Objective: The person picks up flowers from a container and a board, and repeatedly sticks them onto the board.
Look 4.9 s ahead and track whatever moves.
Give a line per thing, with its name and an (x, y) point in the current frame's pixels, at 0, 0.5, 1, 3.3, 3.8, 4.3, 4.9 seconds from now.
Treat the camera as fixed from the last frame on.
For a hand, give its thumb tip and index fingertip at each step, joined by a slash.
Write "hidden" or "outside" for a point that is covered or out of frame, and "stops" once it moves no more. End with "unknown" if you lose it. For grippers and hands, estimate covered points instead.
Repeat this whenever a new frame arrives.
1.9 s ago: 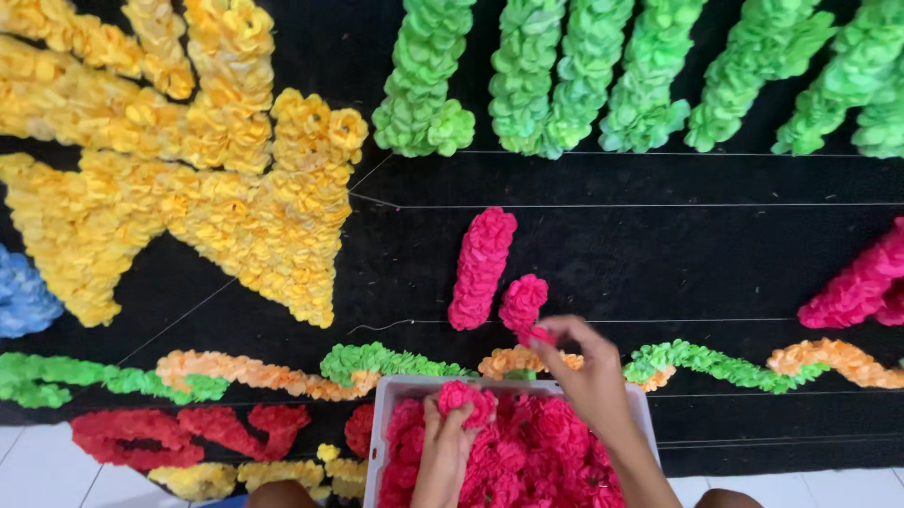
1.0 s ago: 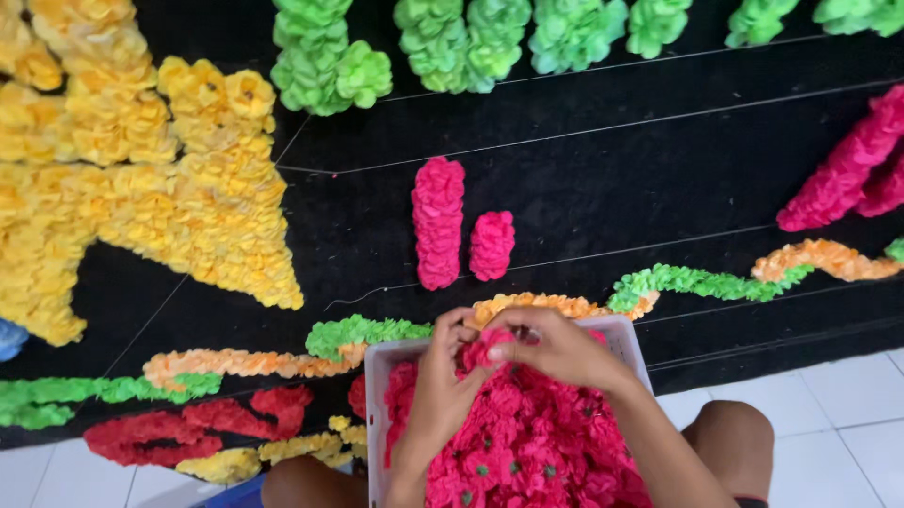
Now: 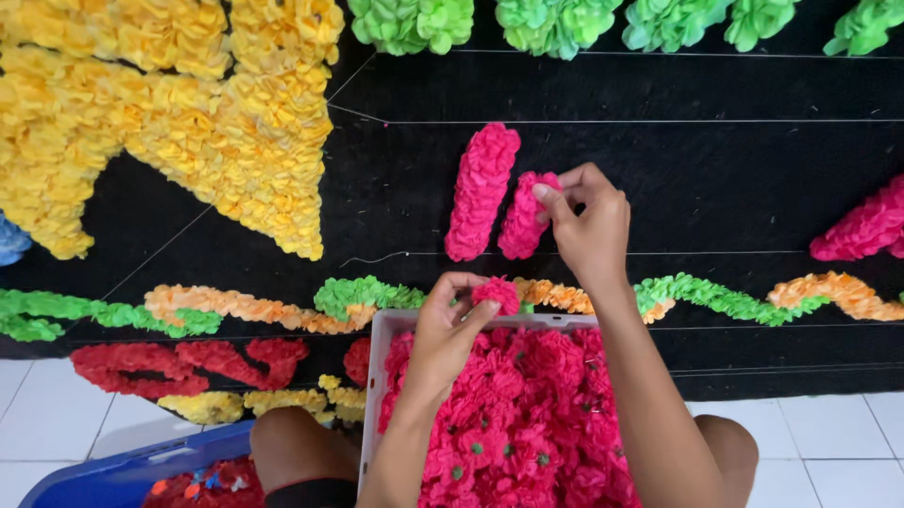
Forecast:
pink fabric flower: (494, 296) (513, 281) (541, 224) (555, 170) stops
pink fabric flower: hidden hidden hidden outside outside (519, 321) (482, 341)
left hand: (497, 304)/(482, 282) (503, 278)/(488, 275) (529, 283)/(540, 234) unknown
right hand: (534, 187)/(547, 193) (518, 286)/(532, 290) (548, 228)/(550, 221) outside outside (525, 342)/(531, 337) (517, 330)/(513, 322)

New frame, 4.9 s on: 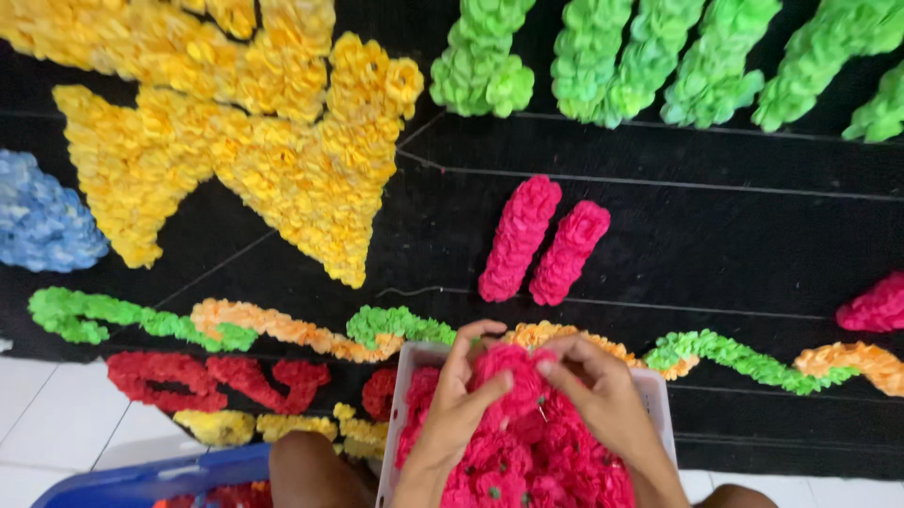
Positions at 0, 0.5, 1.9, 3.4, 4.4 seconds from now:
pink fabric flower: (508, 373) (536, 397) (605, 252) (595, 198) (595, 198)
pink fabric flower: hidden hidden (482, 396) (529, 299) (532, 267)
left hand: (515, 377)/(503, 330) (531, 411)/(526, 394) (479, 397)/(481, 389) (483, 376)/(472, 353) (482, 364)/(466, 341)
right hand: (541, 366)/(538, 358) (549, 394)/(539, 378) (604, 252)/(605, 250) (532, 303)/(526, 299) (527, 265)/(532, 268)

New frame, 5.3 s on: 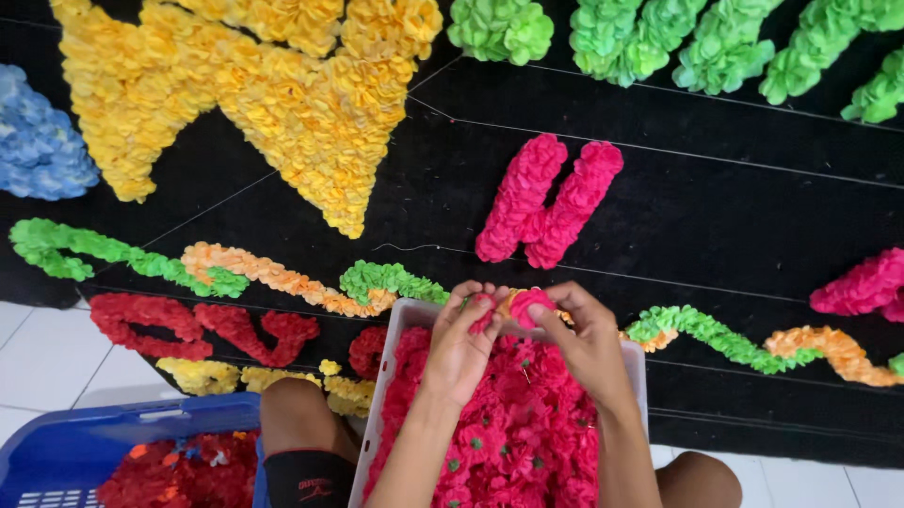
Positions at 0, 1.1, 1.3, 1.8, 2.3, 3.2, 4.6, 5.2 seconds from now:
pink fabric flower: (528, 306) (548, 228) (550, 226) hidden hidden hidden hidden hidden
pink fabric flower: (480, 310) (483, 327) (510, 326) (591, 305) (589, 254) (608, 257) stops
pink fabric flower: hidden hidden hidden hidden hidden hidden (573, 367) (491, 367)
left hand: (488, 303)/(481, 284) (473, 319)/(470, 295) (498, 322)/(497, 291) (495, 427)/(505, 403) (525, 401)/(511, 358) (504, 417)/(510, 391) (597, 376)/(591, 342) (509, 368)/(505, 352)
right hand: (524, 310)/(527, 302) (547, 234)/(564, 266) (506, 333)/(510, 326) (590, 311)/(586, 306) (589, 251)/(587, 253) (871, 285)/(872, 287) (572, 389)/(575, 359) (543, 395)/(534, 387)

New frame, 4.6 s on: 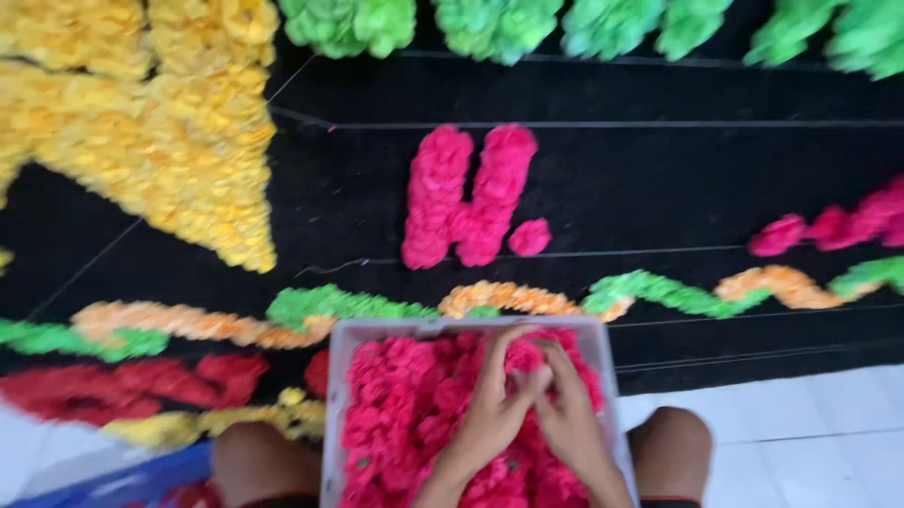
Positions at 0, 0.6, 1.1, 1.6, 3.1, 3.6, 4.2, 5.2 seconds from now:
pink fabric flower: hidden (511, 387) (557, 315) (541, 236) (557, 241) (557, 241) hidden hidden
pink fabric flower: (523, 356) (442, 367) (417, 340) (462, 363) (514, 349) (582, 241) (576, 233) (581, 234)
pink fabric flower: hidden hidden hidden hidden hidden (485, 341) (512, 348) (543, 316)
left hand: (542, 366)/(534, 329) (459, 367)/(456, 347) (433, 342)/(425, 319) (478, 373)/(468, 348) (525, 360)/(509, 329) (487, 343)/(481, 322) (519, 350)/(517, 331) (559, 299)/(565, 247)
right hand: (529, 374)/(528, 343) (499, 386)/(490, 378) (556, 317)/(559, 316) (545, 240)/(550, 245) (519, 343)/(517, 345) (580, 241)/(579, 242) (574, 223)/(590, 227) (577, 240)/(584, 235)

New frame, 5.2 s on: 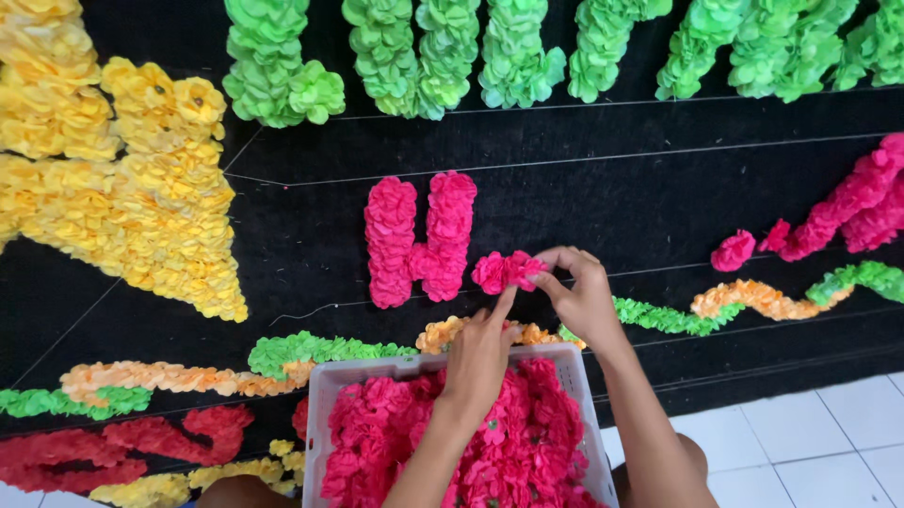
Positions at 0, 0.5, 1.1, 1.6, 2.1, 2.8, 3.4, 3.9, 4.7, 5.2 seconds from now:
pink fabric flower: (495, 350) (507, 329) (532, 259) (543, 259) (533, 260) (525, 263) hidden hidden hidden hidden
pink fabric flower: hidden hidden hidden hidden (466, 391) (560, 256) (533, 245) (532, 249) hidden hidden
pink fabric flower: hidden hidden hidden hidden hidden (475, 381) (483, 387) (511, 349) (541, 232) (541, 235)
left hand: (516, 332)/(517, 282) (502, 340)/(491, 272) (500, 366)/(505, 322) (484, 431)/(489, 408) (472, 388)/(477, 367) (470, 361)/(502, 352) (480, 371)/(488, 370) (485, 349)/(509, 344) (504, 435)/(500, 414) (537, 433)/(528, 391)
right hand: (527, 274)/(531, 269) (517, 328)/(517, 327) (538, 260)/(537, 253) (546, 257)/(549, 252) (538, 258)/(534, 250) (561, 259)/(566, 248) (535, 242)/(552, 243) (517, 344)/(516, 345) (546, 232)/(562, 231) (737, 245)/(749, 243)

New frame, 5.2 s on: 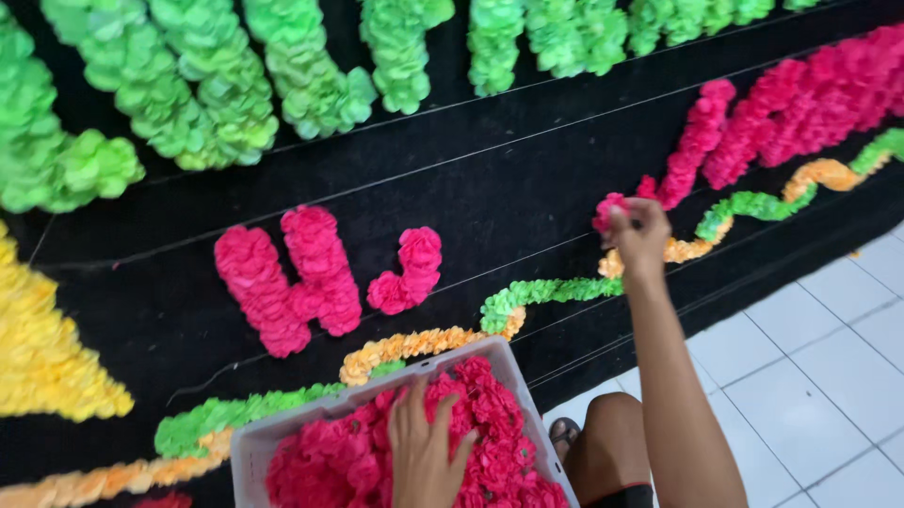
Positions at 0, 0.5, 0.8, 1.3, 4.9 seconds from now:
pink fabric flower: (612, 214) (496, 339) (462, 365) (436, 382) (341, 188)
left hand: (475, 434)/(458, 395) (492, 370)/(468, 328) (433, 374)/(433, 369) (411, 397)/(408, 388) unknown
right hand: (614, 205)/(624, 202) (501, 340)/(499, 326) (466, 363)/(457, 330) (431, 381)/(430, 376) (681, 349)/(679, 348)

